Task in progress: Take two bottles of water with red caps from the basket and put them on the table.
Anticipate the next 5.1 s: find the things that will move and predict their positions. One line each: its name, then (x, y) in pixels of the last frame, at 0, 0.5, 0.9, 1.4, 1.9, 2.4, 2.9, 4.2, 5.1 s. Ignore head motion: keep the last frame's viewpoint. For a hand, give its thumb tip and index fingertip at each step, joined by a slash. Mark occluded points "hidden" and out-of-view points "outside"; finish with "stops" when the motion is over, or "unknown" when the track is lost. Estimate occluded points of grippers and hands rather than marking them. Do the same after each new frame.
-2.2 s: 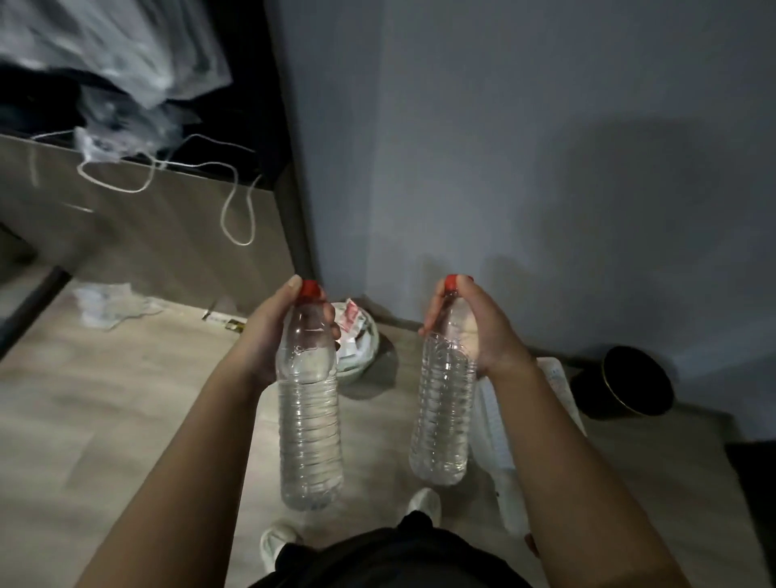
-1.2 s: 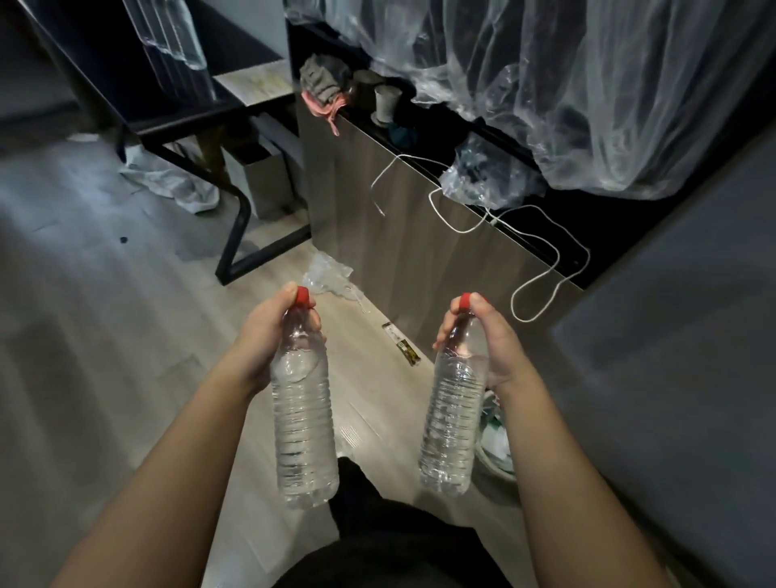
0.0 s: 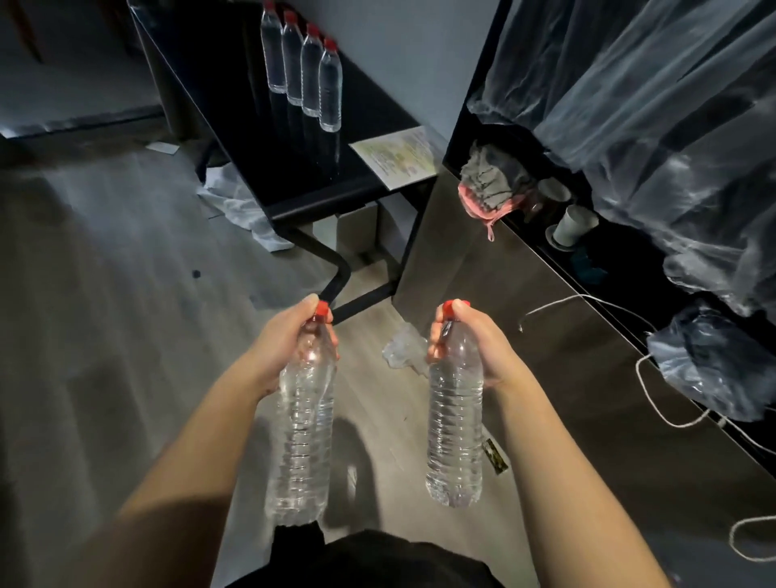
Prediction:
clear water bottle with red cap: (304, 418) (195, 326) (181, 227) (184, 129) (230, 78) (261, 64) (275, 67) (293, 82) hidden
clear water bottle with red cap: (455, 410) (352, 320) (303, 225) (282, 140) (274, 103) (284, 78) (296, 80) (312, 100) hidden
left hand: (316, 297)/(331, 324) (204, 216)/(221, 241) (179, 138)/(194, 161) (185, 55)/(195, 73) (252, 24)/(255, 39) (279, 33)/(283, 38) (282, 48)/(289, 43) (260, 102)/(273, 101) (278, 228)/(294, 231)
right hand: (441, 306)/(434, 323) (332, 218)/(327, 238) (286, 139)/(281, 154) (275, 63)/(268, 74) (289, 45)/(284, 55) (295, 47)/(298, 51) (298, 54)/(306, 57) (287, 138)/(307, 154) (213, 374)/(230, 394)

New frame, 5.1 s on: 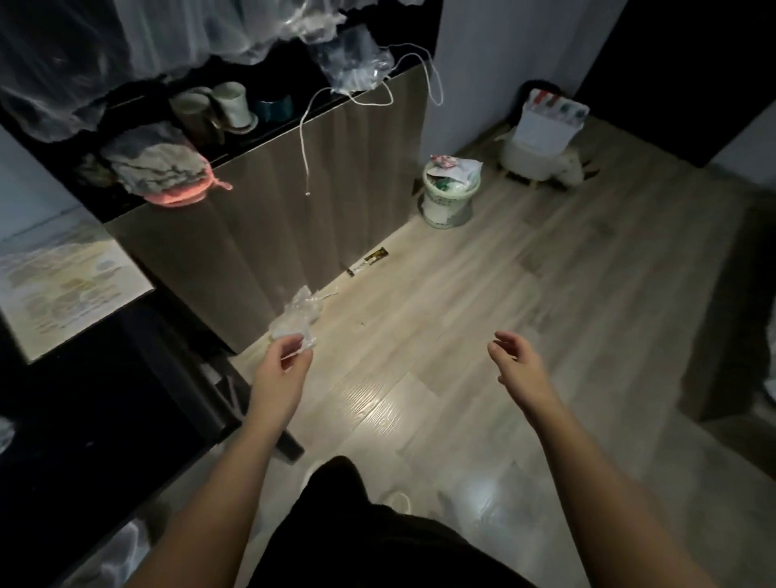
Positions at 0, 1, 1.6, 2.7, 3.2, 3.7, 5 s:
clear water bottle with red cap: hidden (539, 96) (539, 96) (539, 96) (539, 96) (539, 96) (563, 51)
clear water bottle with red cap: hidden (550, 100) (550, 100) (550, 100) (550, 100) (550, 100) (573, 66)
left hand: (309, 348)/(304, 335) (464, 154)/(464, 150) (527, 116)/(522, 116) (560, 29)/(558, 31) (571, 30)/(572, 28) (556, 66)/(553, 68) (564, 53)/(562, 51)
right hand: (489, 344)/(492, 333) (580, 195)/(582, 195) (623, 141)/(621, 144) (623, 37)/(622, 42) (614, 40)/(611, 45) (586, 76)/(583, 79) (572, 63)/(572, 66)

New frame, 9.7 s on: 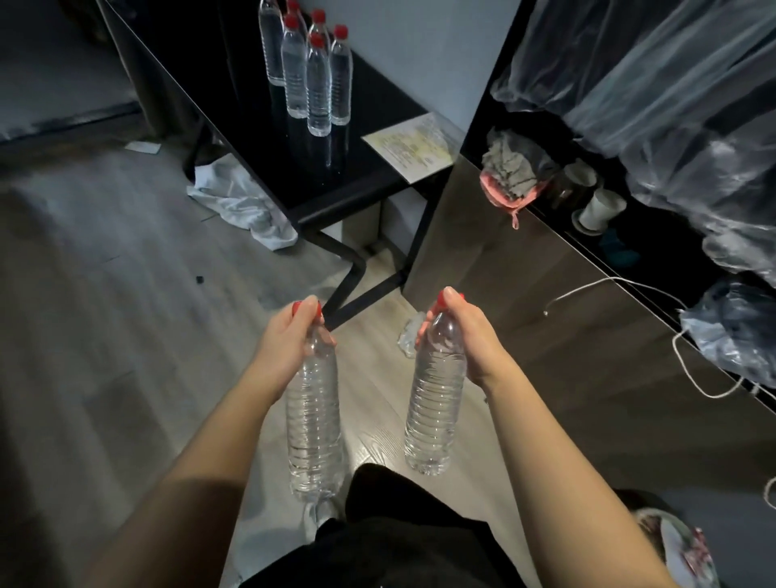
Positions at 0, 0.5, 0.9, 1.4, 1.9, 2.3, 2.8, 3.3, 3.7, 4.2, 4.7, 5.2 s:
clear water bottle with red cap: (313, 406) (243, 284) (218, 174) (203, 115) (200, 44) (240, 32) (249, 34) (254, 35) (261, 46) (261, 46) hidden hidden
clear water bottle with red cap: (435, 388) (350, 275) (313, 173) (285, 134) (255, 77) (269, 49) (275, 58) (275, 59) (281, 61) (281, 61) hidden hidden
left hand: (315, 295)/(325, 321) (240, 187)/(251, 219) (212, 89)/(222, 108) (206, 41)/(214, 61) outside outside (252, 3)/(252, 2) (257, 7)/outside (243, 40)/(247, 28) (251, 138)/(269, 127) (299, 261)/(325, 254) (431, 354)/(453, 349)
right hand: (438, 289)/(426, 319) (345, 184)/(337, 207) (298, 80)/(293, 104) (279, 47)/(269, 70) (254, 3)/(251, 20) outside (262, 4)/(265, 12) (266, 7)/(269, 13) (257, 24)/(278, 33) (281, 197)/(303, 209) (263, 379)/(286, 409) (395, 492)/(413, 529)

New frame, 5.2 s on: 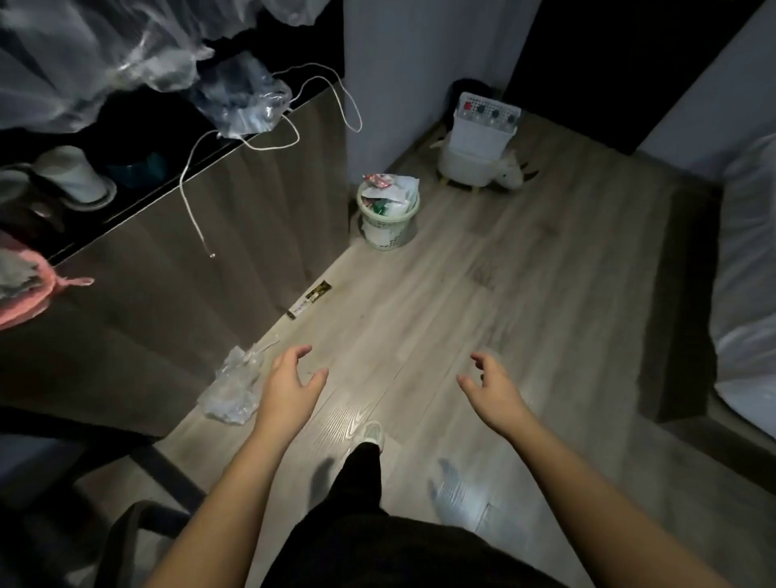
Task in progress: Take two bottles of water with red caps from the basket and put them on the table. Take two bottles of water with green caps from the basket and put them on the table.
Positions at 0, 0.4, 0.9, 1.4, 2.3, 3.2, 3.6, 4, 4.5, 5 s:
left hand: (324, 368)/(310, 345) (374, 253)/(364, 237) (433, 197)/(421, 189) (499, 133)/(487, 126) (503, 63)/(496, 60) (504, 96)/(493, 91) (498, 121)/(496, 116) (494, 110)/(493, 106) stops
right hand: (458, 376)/(472, 356) (479, 291)/(490, 282) (525, 212)/(531, 207) (572, 148)/(574, 144) (548, 72)/(553, 73) (524, 102)/(522, 102) (506, 128)/(505, 123) (504, 116)/(504, 113) (501, 115)/(503, 112) (498, 114)/(499, 110)

